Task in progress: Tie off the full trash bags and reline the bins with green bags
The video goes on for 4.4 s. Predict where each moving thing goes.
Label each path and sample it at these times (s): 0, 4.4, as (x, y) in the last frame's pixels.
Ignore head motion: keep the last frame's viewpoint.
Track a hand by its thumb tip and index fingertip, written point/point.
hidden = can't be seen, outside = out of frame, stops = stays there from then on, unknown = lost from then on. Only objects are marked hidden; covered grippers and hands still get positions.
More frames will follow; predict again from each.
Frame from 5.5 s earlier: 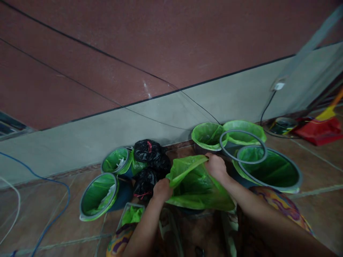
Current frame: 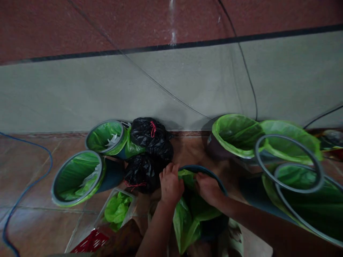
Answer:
green plastic bin liner: (190, 211) (198, 202)
round blue bin: (206, 207) (200, 219)
left hand: (179, 179)/(178, 166) (181, 230)/(179, 226)

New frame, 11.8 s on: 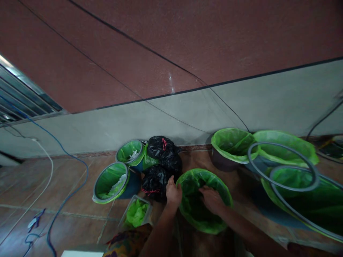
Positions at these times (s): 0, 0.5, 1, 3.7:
left hand: (178, 185)/(173, 176) (184, 187)/(183, 180) (185, 185)/(181, 175) unknown

